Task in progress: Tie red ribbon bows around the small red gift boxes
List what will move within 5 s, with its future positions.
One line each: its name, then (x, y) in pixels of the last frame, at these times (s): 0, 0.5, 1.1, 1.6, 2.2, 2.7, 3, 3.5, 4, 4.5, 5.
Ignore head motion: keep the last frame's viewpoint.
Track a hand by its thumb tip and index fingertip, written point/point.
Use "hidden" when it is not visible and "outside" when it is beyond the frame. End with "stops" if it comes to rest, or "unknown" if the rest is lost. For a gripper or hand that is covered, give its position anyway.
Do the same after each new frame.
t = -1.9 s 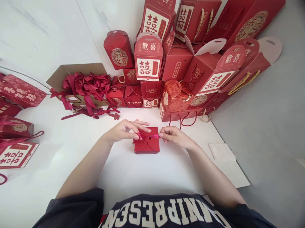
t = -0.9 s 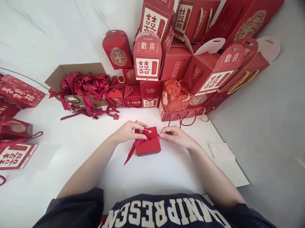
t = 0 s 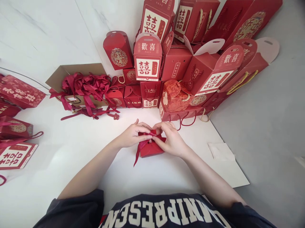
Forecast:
small square red gift box: (152, 145) (152, 145) (152, 144) (152, 145) (153, 145) (153, 143) (152, 142) (152, 141) (151, 139) stops
left hand: (152, 138)/(151, 141) (153, 139)/(152, 141) (151, 138)/(146, 136) (151, 134)/(148, 136) (150, 139)/(152, 136) (150, 136)/(152, 138) (150, 134)/(143, 136) (148, 136)/(142, 139) (140, 134)/(143, 131) (139, 136)/(145, 140) (140, 134)/(146, 136)
right hand: (154, 136)/(152, 132) (154, 133)/(153, 136) (156, 134)/(154, 134) (156, 137)/(154, 140) (158, 138)/(155, 140) (155, 138)/(151, 135) (156, 136)/(153, 135) (159, 135)/(158, 137) (163, 133)/(159, 131) (161, 135)/(159, 134) (160, 135)/(159, 136)

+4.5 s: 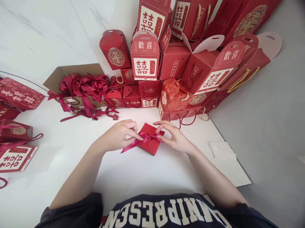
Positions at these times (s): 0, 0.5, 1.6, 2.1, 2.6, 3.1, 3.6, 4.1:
red satin ribbon: (149, 137) (149, 137) (152, 135) (152, 135) (153, 134) (154, 142) (155, 130) (152, 136)
left hand: (138, 137)/(144, 141) (138, 135)/(145, 137) (142, 134)/(149, 132) (147, 131)/(140, 136) (147, 128)/(140, 136) (151, 134)/(143, 141) (147, 130)/(138, 135) (148, 128)/(139, 135)
right hand: (160, 136)/(158, 134) (160, 136)/(158, 137) (159, 131)/(160, 139) (159, 132)/(160, 139) (162, 129)/(164, 137) (168, 128)/(170, 150) (173, 128)/(172, 127) (173, 157)/(169, 156)

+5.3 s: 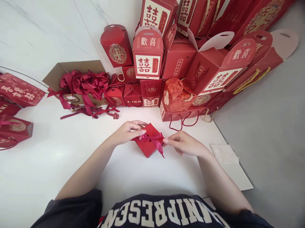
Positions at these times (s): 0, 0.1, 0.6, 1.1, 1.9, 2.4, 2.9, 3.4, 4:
left hand: (146, 131)/(144, 139) (146, 131)/(144, 138) (145, 131)/(143, 137) (147, 130)/(143, 139) (145, 132)/(139, 138) (150, 135)/(142, 136) (150, 138)/(140, 138) (152, 139)/(143, 139) (154, 143)/(141, 138)
right hand: (164, 140)/(167, 151) (161, 147)/(165, 157) (164, 143)/(172, 150) (168, 153)/(177, 157) (138, 143)/(135, 142) (158, 152)/(154, 152) (164, 143)/(168, 151) (156, 160)/(164, 165) (154, 137)/(157, 138)

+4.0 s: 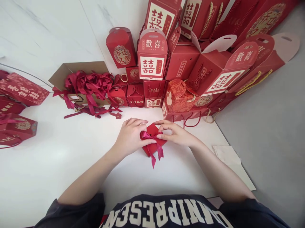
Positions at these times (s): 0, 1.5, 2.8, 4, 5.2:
small square red gift box: (153, 140) (151, 139) (147, 139) (150, 139) (150, 140)
left hand: (157, 143)/(143, 138) (153, 134)/(142, 136) (144, 130)/(139, 137) (150, 133)/(140, 135) (141, 142)/(130, 142)
right hand: (157, 136)/(160, 137) (171, 130)/(170, 137) (148, 136)/(150, 136) (162, 130)/(161, 130) (160, 135)/(158, 140)

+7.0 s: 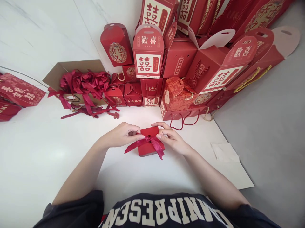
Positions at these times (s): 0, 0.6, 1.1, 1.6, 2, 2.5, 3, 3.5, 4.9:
small square red gift box: (150, 142) (149, 139) (149, 140) (145, 140) (131, 144) (49, 143) outside stops
red satin ribbon: (148, 139) (149, 135) (151, 136) (145, 136) (127, 138) (41, 135) outside hidden hidden
red satin ribbon: hidden hidden hidden hidden hidden hidden hidden (104, 105) (143, 114)
left hand: (145, 139)/(134, 141) (145, 132)/(134, 138) (151, 139)/(135, 140) (129, 117)/(130, 117) (137, 157)/(131, 120) (58, 131)/(38, 126) (95, 112)/(90, 109) (107, 100)/(107, 102) (140, 123)/(140, 127)
right hand: (158, 135)/(160, 143) (160, 133)/(161, 140) (153, 118)/(156, 130) (163, 138)/(162, 145) (151, 163)/(144, 157) (154, 155)/(149, 155) (152, 154)/(148, 155) (154, 150)/(150, 152) (157, 104)/(149, 104)

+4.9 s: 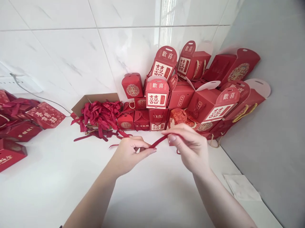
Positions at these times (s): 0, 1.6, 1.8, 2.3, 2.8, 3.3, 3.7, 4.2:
red satin ribbon: (158, 142) hidden (277, 147) (209, 134) (206, 162) (179, 165) (181, 168) (161, 161)
loose red satin ribbon: (122, 134) (150, 177) (143, 161) (126, 143) (120, 147) stops
red double-happiness gift box with handle flaps: (211, 105) (211, 105) (211, 105) (215, 104) (177, 166) (150, 153) (150, 153) (151, 146)
left hand: (155, 150)/(154, 153) (155, 178)/(156, 154) (145, 161)/(147, 148) (125, 130)/(124, 121) (141, 140)/(142, 132) (150, 150)/(152, 152) (151, 148)/(154, 150) (157, 164)/(161, 156)

